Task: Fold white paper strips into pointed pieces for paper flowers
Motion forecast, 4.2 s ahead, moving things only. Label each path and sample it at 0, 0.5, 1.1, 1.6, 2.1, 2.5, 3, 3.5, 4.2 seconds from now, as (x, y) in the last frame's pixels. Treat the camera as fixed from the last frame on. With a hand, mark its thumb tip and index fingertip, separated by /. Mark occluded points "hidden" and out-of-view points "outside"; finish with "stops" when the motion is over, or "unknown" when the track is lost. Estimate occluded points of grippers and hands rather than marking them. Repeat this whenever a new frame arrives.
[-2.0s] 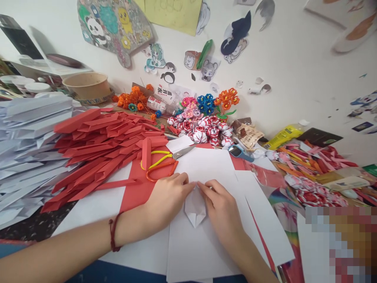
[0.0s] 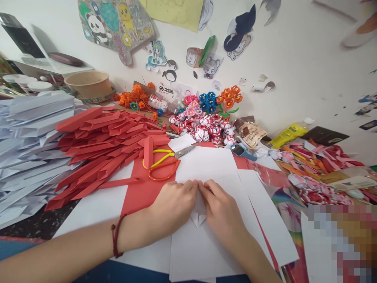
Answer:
left hand: (188, 194)/(194, 189) (183, 198)/(192, 186) (186, 199)/(194, 193) (187, 192)/(193, 190) (188, 192)/(189, 193) (183, 194)/(190, 191) (185, 191)/(186, 191) (194, 187)/(185, 187) (196, 189)/(194, 189)
right hand: (209, 195)/(197, 189) (208, 196)/(196, 191) (207, 196)/(196, 189) (203, 194)/(196, 191) (201, 194)/(196, 190) (201, 193)/(196, 187) (205, 194)/(210, 209) (208, 196)/(212, 214) (212, 192)/(209, 192)

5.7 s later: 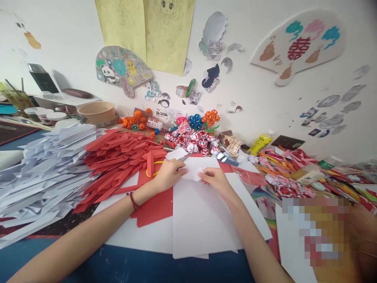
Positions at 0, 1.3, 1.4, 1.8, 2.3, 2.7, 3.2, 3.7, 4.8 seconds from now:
folded white pointed paper piece: (193, 174) (190, 177) (191, 179) (193, 181) stops
left hand: (189, 171)/(184, 175) (185, 174)/(186, 173) (185, 174)/(186, 174) (186, 176)/(189, 175) (186, 174)/(188, 176) (185, 175)/(190, 175) (185, 174)/(189, 176) (186, 174)/(190, 175) (188, 179)/(186, 180)
right hand: (198, 174)/(203, 181) (199, 179)/(198, 177) (198, 178)/(197, 177) (200, 178)/(197, 178) (201, 179)/(196, 179) (200, 179)/(195, 177) (200, 179)/(196, 179) (200, 178)/(195, 180) (201, 180)/(197, 183)

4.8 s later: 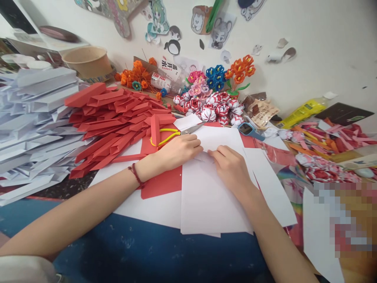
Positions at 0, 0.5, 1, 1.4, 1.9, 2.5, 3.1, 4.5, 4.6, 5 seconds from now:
left hand: (201, 151)/(197, 153) (200, 153)/(196, 156) (200, 152)/(195, 155) (200, 152)/(196, 155) (199, 151)/(195, 153) (200, 154)/(193, 157) (198, 155)/(192, 158) (194, 153)/(194, 156) stops

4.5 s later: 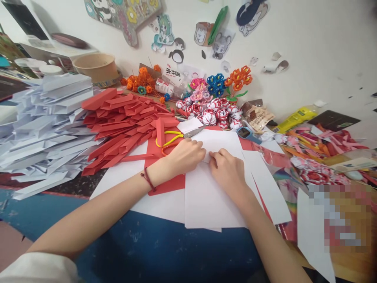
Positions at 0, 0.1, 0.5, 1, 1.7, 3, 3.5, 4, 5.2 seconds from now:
left hand: (197, 154)/(197, 157) (197, 154)/(197, 157) (198, 154)/(198, 158) (199, 154)/(201, 157) (194, 150)/(197, 152) (197, 154)/(194, 157) (193, 155)/(194, 159) (193, 155)/(194, 156) (188, 153)/(192, 160)
right hand: (215, 158)/(211, 154) (215, 158)/(212, 155) (214, 158)/(212, 160) (212, 159)/(209, 159) (220, 158)/(213, 153) (213, 160)/(213, 161) (212, 157)/(214, 161) (213, 157)/(216, 160) (220, 162)/(216, 159)

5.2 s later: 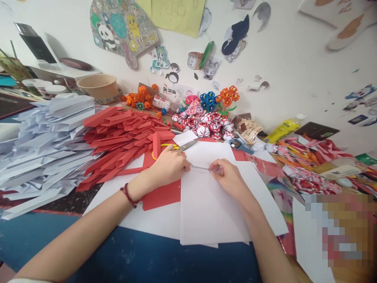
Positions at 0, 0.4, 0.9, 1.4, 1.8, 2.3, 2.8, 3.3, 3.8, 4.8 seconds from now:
folded white pointed paper piece: (200, 167) (203, 167) (200, 167) (200, 169) (200, 168) (203, 168) (200, 170) (202, 169) (203, 167) (5, 67)
left hand: (183, 165)/(187, 172) (197, 163)/(194, 161) (195, 163)/(193, 165) (192, 168)/(191, 171) (194, 167)/(191, 170) (197, 167)/(195, 169) (191, 171)/(188, 175) (197, 169)/(194, 172) (196, 168)/(191, 171) outside/(3, 81)
right hand: (215, 173)/(210, 170) (213, 171)/(210, 166) (206, 168)/(205, 168) (208, 167)/(208, 174) (210, 168)/(203, 168) (211, 168)/(204, 169) (213, 169)/(206, 170) (206, 169)/(204, 172) (214, 167)/(211, 172) (211, 172)/(206, 174)

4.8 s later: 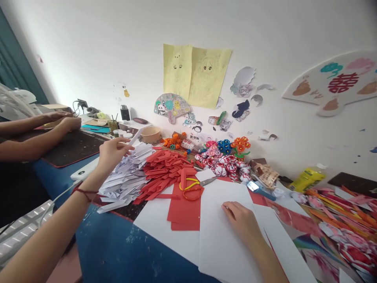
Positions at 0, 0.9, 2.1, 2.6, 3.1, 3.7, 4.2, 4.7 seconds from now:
small white rectangular paper slip: (206, 175) (206, 175) (210, 172) (224, 172) (217, 182) (218, 181) (215, 182) (215, 182)
left hand: (131, 146)/(131, 142) (132, 149)/(140, 145) (205, 174)/(204, 176) (216, 172)/(214, 178) (210, 183)/(216, 177) (214, 183)/(219, 179) (213, 178)/(215, 178) (214, 179)/(214, 179)
right hand: (227, 207)/(223, 209) (227, 207)/(223, 208) (227, 207)/(224, 209) (224, 180)/(222, 181) (219, 179)/(216, 187) (219, 179)/(214, 183) (216, 181)/(213, 185) (216, 182)/(214, 188)

